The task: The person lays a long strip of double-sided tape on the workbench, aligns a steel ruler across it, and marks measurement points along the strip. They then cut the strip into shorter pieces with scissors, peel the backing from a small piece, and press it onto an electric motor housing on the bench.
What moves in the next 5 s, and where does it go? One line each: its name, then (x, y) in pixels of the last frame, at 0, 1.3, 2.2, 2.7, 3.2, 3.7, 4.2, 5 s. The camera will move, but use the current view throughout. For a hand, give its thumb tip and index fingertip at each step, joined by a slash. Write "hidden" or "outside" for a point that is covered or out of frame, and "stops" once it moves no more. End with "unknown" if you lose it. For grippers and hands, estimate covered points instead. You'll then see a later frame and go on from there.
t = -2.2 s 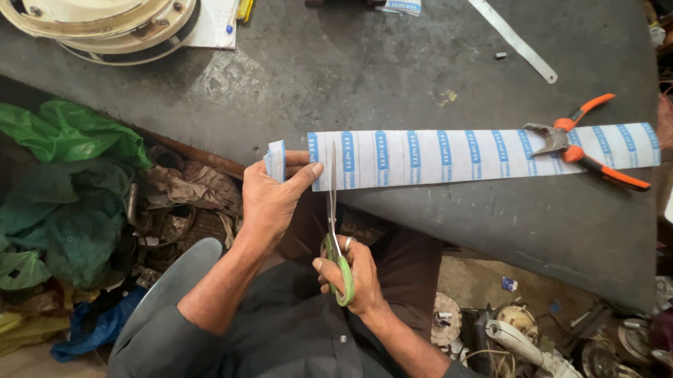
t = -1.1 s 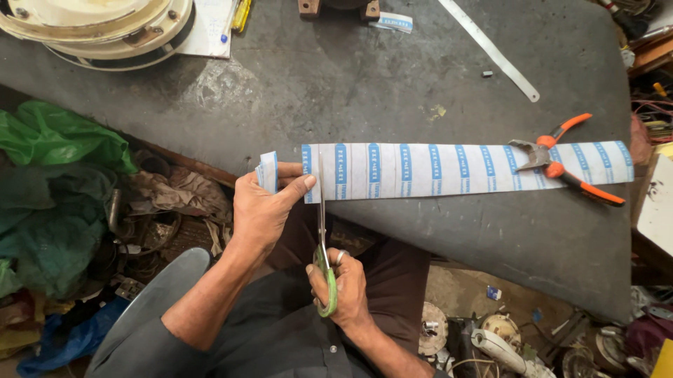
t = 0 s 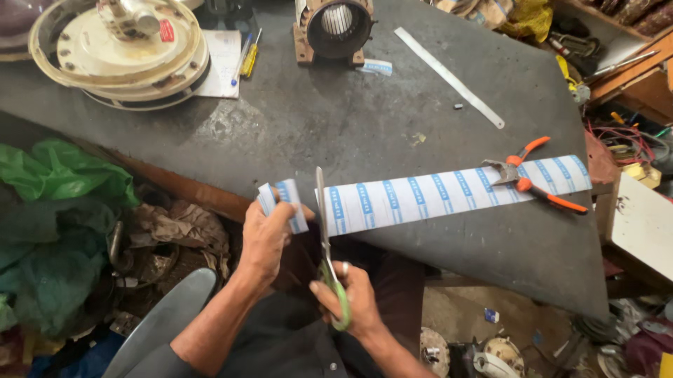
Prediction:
green-handled scissors: (327, 257) (337, 265) (336, 267) (334, 244) (375, 293) (374, 293) (351, 258) (345, 260)
bunch of cut tape pieces: (276, 200) (287, 196) (286, 197) (285, 195) (283, 202) (286, 200) (302, 184) (295, 189)
left hand: (292, 206)/(301, 211) (321, 199)/(318, 199) (321, 199)/(318, 198) (321, 199)/(319, 198) (295, 204)/(297, 202) (299, 201)/(308, 196) (335, 191)/(333, 192) (333, 195)/(331, 191)
right hand: (314, 286)/(321, 289) (326, 293)/(328, 291) (324, 290)/(329, 294) (323, 270)/(329, 275) (362, 325)/(367, 321) (382, 327)/(376, 341) (342, 289)/(342, 290) (332, 286)/(338, 288)

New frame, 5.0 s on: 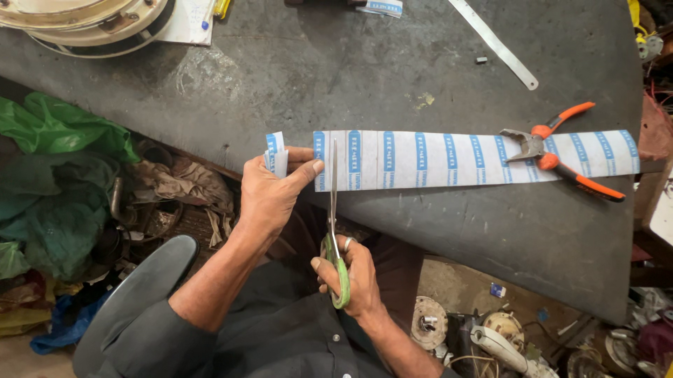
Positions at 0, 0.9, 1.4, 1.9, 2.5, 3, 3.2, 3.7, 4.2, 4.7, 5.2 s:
green-handled scissors: (332, 233) (331, 211) (370, 296) (364, 249) (347, 232) (348, 230) (347, 230) (344, 233) (344, 214) (472, 171) (499, 166)
long blue-and-white tape strip: (475, 159) (475, 159) (479, 161) (479, 161) (487, 158) (488, 157) (488, 157) (487, 155) (489, 156) (337, 212) (337, 212)
bunch of cut tape pieces: (276, 154) (275, 150) (272, 150) (298, 151) (296, 149) (297, 150) (297, 150) (296, 150) (296, 148) (328, 140) (355, 167)
left hand: (318, 164)/(318, 158) (317, 165)/(315, 159) (279, 153)/(285, 153) (316, 151)/(315, 156) (332, 158)/(330, 156) (332, 158)/(330, 156) (332, 158)/(330, 156) (332, 158)/(330, 155) (331, 158)/(331, 154) (332, 150)/(339, 154) (365, 152)/(385, 162)
right hand: (315, 260)/(322, 262) (316, 237)/(321, 243) (378, 337)/(373, 343) (360, 284)/(357, 286) (329, 261)/(333, 262) (331, 260)/(334, 261) (330, 260)/(333, 263) (327, 257)/(331, 264) (328, 239)/(332, 248) (455, 223)/(487, 217) (391, 182)/(399, 160)

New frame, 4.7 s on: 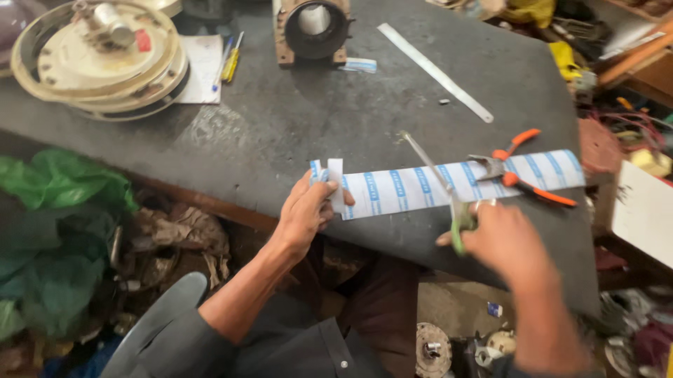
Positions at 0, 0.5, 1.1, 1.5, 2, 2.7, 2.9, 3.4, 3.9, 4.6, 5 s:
green-handled scissors: (450, 193) (478, 185) stops
bunch of cut tape pieces: (326, 176) (351, 198) (310, 310) (299, 355) outside (283, 373) outside outside (290, 365) (299, 361) (313, 352)
left hand: (330, 184)/(336, 188) (358, 184)/(376, 192) (319, 301)/(342, 289) (309, 366)/(329, 324) outside/(319, 369) outside outside outside outside/(318, 347) (298, 366)/(308, 345) (313, 362)/(319, 340)
right hand: (442, 240)/(469, 233) (383, 208)/(388, 188) (355, 327)/(350, 320) outside/(341, 359) outside outside outside outside outside outside/(315, 362) (329, 368)/(330, 354)

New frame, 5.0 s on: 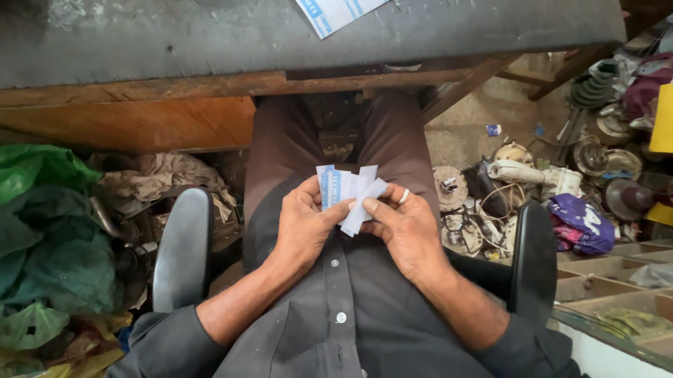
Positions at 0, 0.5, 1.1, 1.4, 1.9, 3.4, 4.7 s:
bunch of cut tape pieces: (349, 195) (350, 191) (366, 170) (363, 141) (380, 56) outside outside
left hand: (353, 202)/(350, 183) (351, 196)/(349, 182) (365, 170)/(367, 157) (366, 141)/(362, 128) (378, 51)/(371, 26) outside outside
right hand: (370, 201)/(366, 192) (395, 189)/(392, 179) (382, 167)/(377, 160) (404, 133)/(397, 121) (407, 48)/(395, 34) outside outside

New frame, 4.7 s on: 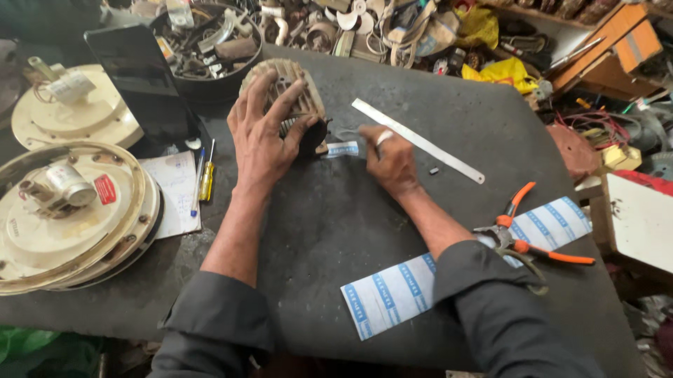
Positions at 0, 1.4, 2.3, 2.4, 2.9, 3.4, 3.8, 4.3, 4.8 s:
green-handled scissors: (510, 262) (510, 262) (466, 244) (468, 253) outside outside outside outside outside
long blue-and-white tape strip: (431, 280) (431, 280) (473, 266) (468, 268) (422, 295) (417, 295) stops
ribbed electric motor housing: (284, 105) (289, 148) stops
right hand: (365, 132)/(356, 116) (418, 209)/(400, 200) (494, 279)/(501, 258) (496, 288)/(498, 273) outside outside outside outside outside

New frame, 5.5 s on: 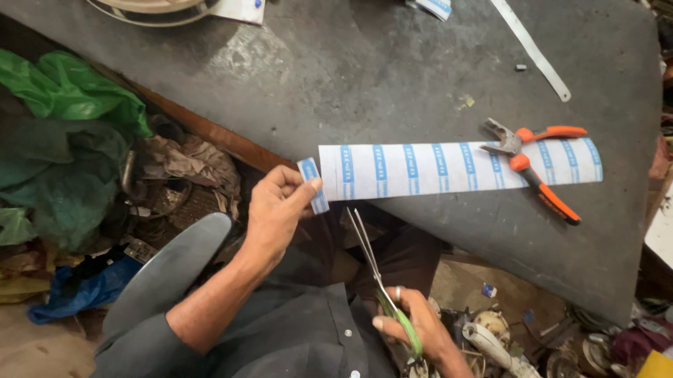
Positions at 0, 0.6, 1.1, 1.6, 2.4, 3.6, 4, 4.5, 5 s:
green-handled scissors: (380, 281) (353, 269) (339, 239) (338, 239) (336, 215) (349, 234) (347, 235) (345, 237) (347, 223)
long blue-and-white tape strip: (461, 167) (464, 166) (464, 166) (464, 167) (463, 165) (474, 165) stops
bunch of cut tape pieces: (312, 185) (320, 173) (320, 174) (320, 175) (319, 174) (326, 159) stops
left hand: (315, 181)/(310, 185) (325, 171)/(324, 158) (325, 171)/(323, 158) (326, 172)/(323, 159) (323, 170)/(322, 159) (334, 157)/(335, 152) stops
right hand: (371, 320)/(378, 314) (342, 306)/(350, 300) (326, 269)/(330, 272) (322, 268)/(330, 271) (323, 243)/(329, 250) (336, 263)/(339, 264) (331, 264)/(337, 265) (331, 262)/(336, 264) (333, 250)/(339, 257)

